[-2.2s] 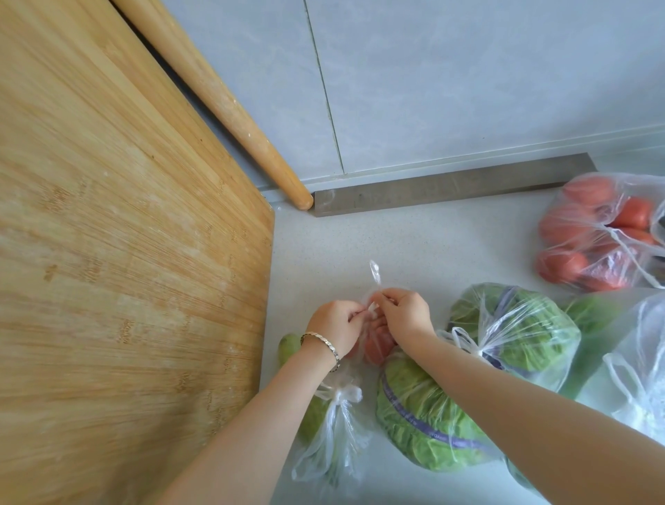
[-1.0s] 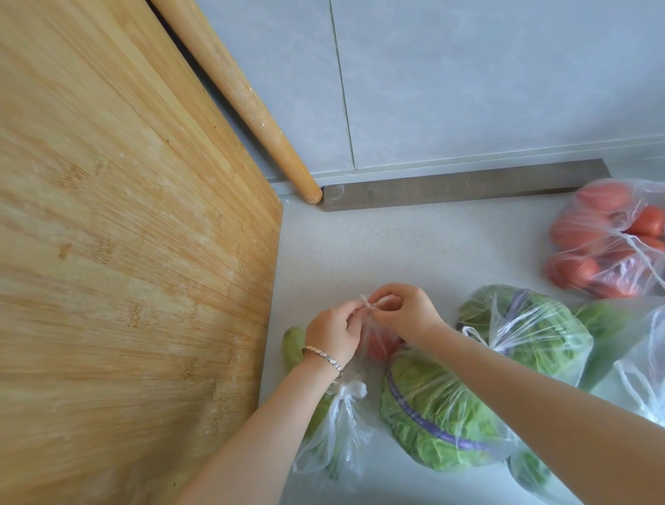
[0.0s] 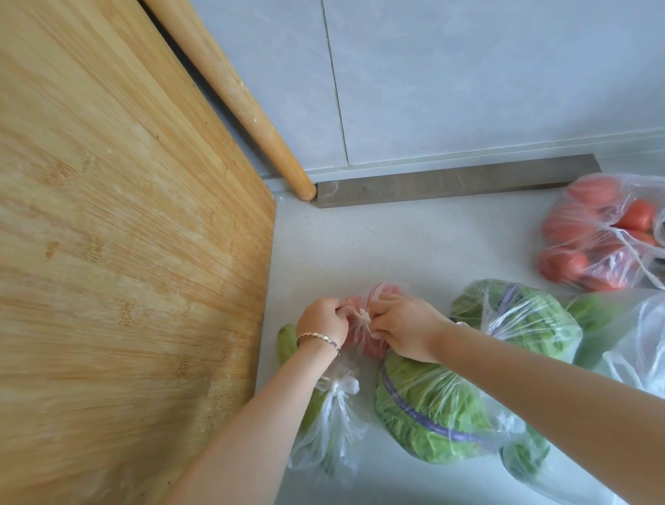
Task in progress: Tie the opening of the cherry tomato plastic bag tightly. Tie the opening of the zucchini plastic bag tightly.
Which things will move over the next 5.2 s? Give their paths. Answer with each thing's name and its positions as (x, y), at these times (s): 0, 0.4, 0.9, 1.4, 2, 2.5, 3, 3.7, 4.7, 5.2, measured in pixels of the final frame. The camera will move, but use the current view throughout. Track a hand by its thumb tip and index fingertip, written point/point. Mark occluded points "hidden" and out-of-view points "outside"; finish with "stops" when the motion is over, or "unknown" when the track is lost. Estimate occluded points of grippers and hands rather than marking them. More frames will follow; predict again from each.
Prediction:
small bag of cherry tomatoes: (364, 326) (378, 322) stops
bag of dark green zucchini: (613, 354) (613, 354) (664, 424) outside outside outside outside outside outside (620, 438)
left hand: (346, 303)/(346, 315) (367, 282)/(373, 279) outside/(634, 376) (627, 331)/(651, 373) (634, 320)/outside (624, 338)/(633, 348) outside (614, 347)/(617, 363) (614, 365)/(620, 393) (523, 360)/(548, 389)
right hand: (376, 332)/(378, 341) (407, 302)/(389, 298) outside outside (653, 329)/(650, 359) (641, 363)/(661, 400) (634, 371)/(630, 361) outside/(618, 406) outside/(655, 413) outside

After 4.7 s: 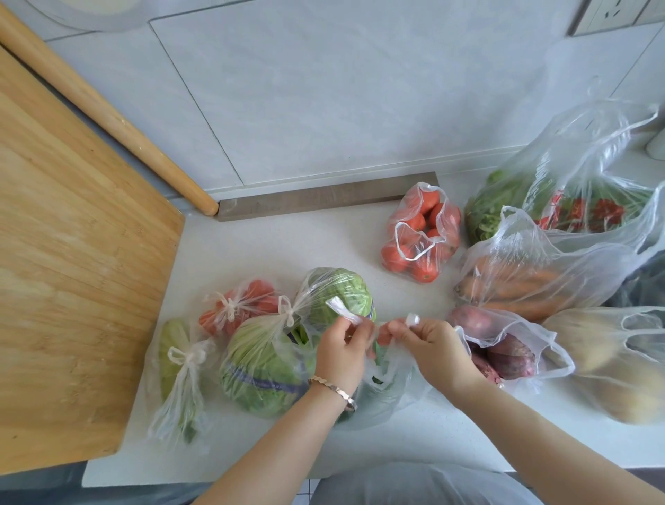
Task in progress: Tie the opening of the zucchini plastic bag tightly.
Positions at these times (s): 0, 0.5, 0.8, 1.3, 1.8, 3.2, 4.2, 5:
bag of dark green zucchini: (379, 383) (368, 370) (370, 395) (379, 396) (368, 402) (364, 399) (373, 394) (368, 395)
left hand: (367, 316)/(369, 336) (321, 322)/(328, 340) (406, 352)/(390, 345) (375, 320)/(381, 334) (363, 291)/(376, 308) (377, 343)/(379, 348) (368, 346)/(369, 350) (367, 356)/(372, 371)
right hand: (388, 319)/(381, 345) (443, 324)/(445, 339) (397, 284)/(391, 323) (374, 338)/(369, 345) (371, 357)/(387, 371) (380, 363)/(366, 352) (377, 354)/(372, 353) (380, 363)/(380, 369)

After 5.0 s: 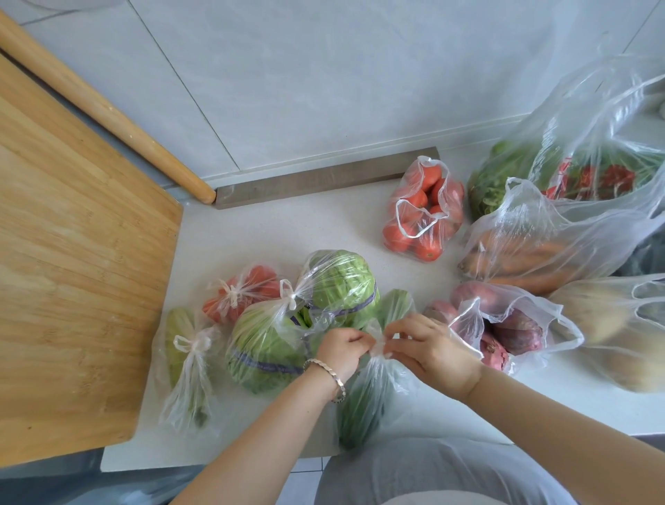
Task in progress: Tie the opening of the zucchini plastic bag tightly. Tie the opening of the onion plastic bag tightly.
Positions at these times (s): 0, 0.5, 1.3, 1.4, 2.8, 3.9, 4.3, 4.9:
bag of dark green zucchini: (374, 375) (372, 370) (364, 357) stops
bag of red onions: (492, 325) (492, 325) (514, 331) (521, 331) (492, 364) (518, 364) (510, 361) (509, 359)
left hand: (372, 336)/(377, 351) (341, 328)/(343, 342) (498, 291)/(494, 303) (474, 274)/(480, 288) (494, 323)/(491, 312) (500, 303)/(494, 318) (501, 327)/(488, 339) (487, 313)/(477, 323)
right hand: (384, 342)/(385, 348) (396, 359)/(404, 370) (584, 345)/(605, 337) (559, 298)/(577, 325) (488, 316)/(480, 331) (508, 303)/(507, 317) (491, 325)/(497, 327) (495, 312)/(506, 332)

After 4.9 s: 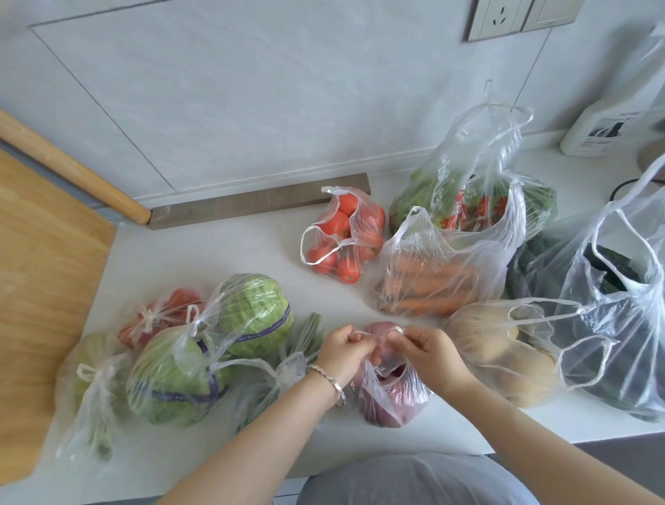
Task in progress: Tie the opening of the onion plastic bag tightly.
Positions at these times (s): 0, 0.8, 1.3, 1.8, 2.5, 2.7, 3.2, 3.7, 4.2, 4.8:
bag of red onions: (390, 381) (379, 372) (384, 377) (391, 374) (396, 378) (389, 381) stops
left hand: (381, 336)/(367, 346) (343, 315)/(351, 325) (377, 364)/(378, 363) (378, 345)/(379, 333) (399, 342)/(400, 345) (386, 339)/(387, 336) (381, 311)/(390, 302) (375, 351)/(383, 333) (354, 358)/(355, 349) (380, 355)/(375, 349)
right hand: (385, 336)/(388, 355) (411, 322)/(403, 302) (391, 370)/(384, 353) (424, 333)/(412, 318) (400, 320)/(398, 315) (390, 355)/(386, 360) (379, 360)/(397, 372) (382, 348)/(387, 371) stops

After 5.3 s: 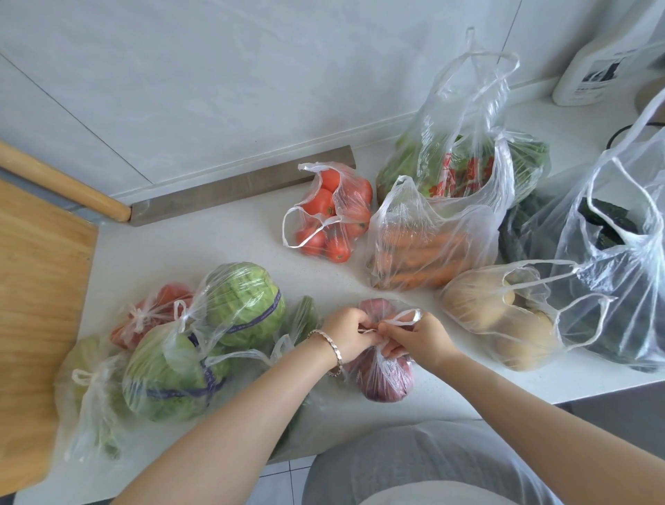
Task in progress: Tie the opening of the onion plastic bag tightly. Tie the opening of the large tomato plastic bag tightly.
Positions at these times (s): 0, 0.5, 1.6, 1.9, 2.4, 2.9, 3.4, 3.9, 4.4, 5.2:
bag of red onions: (383, 355) (385, 357) (384, 355) (383, 356) (380, 356) (376, 354) (372, 329) stops
bag of large tomatoes: (332, 212) (332, 212) (332, 212) (332, 212) (332, 212) (332, 212) (328, 216) (320, 211) (317, 258) (319, 267)
left hand: (384, 333)/(374, 337) (384, 336)/(379, 340) (373, 331)/(368, 349) (368, 334)/(366, 347) (368, 338)/(375, 347) (352, 327)/(352, 318) (299, 214)/(303, 210) (265, 186)/(263, 189) (279, 205)/(288, 191) (295, 223)/(289, 229)
right hand: (378, 327)/(384, 342) (376, 330)/(378, 346) (387, 343)/(383, 348) (382, 347)/(373, 345) (390, 362)/(395, 361) (380, 357)/(383, 354) (330, 180)/(316, 158) (326, 129)/(323, 152) (315, 183)/(293, 184) (301, 213)/(298, 215)

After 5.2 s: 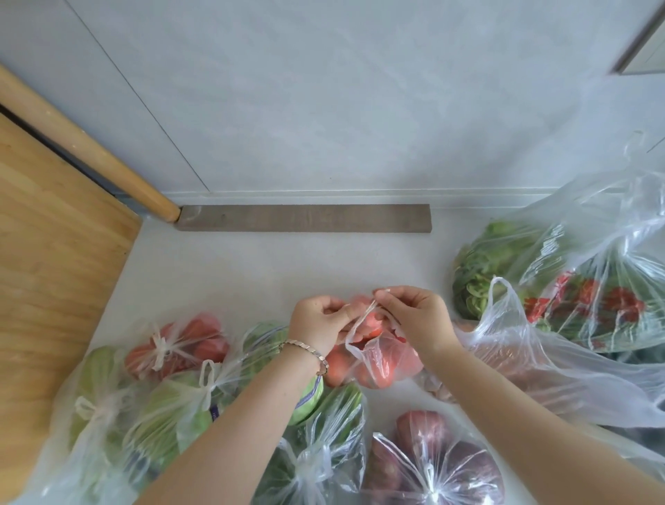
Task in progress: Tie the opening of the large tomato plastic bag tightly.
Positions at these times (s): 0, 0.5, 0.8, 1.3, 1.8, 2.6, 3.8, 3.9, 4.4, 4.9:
left hand: (365, 306)/(356, 312) (356, 305)/(345, 309) (366, 307)/(357, 311) (317, 308)/(298, 323) (359, 289)/(364, 301) (353, 290)/(357, 314) (357, 308)/(359, 299) (353, 314)/(354, 313) (364, 308)/(363, 312) (369, 318)/(368, 315)
right hand: (375, 296)/(371, 299) (377, 324)/(351, 323) (368, 323)/(359, 307) (433, 329)/(422, 345) (400, 291)/(387, 309) (374, 305)/(369, 324) (372, 312)/(369, 317) (373, 313)/(369, 317) (373, 313)/(367, 319) (374, 309)/(373, 317)

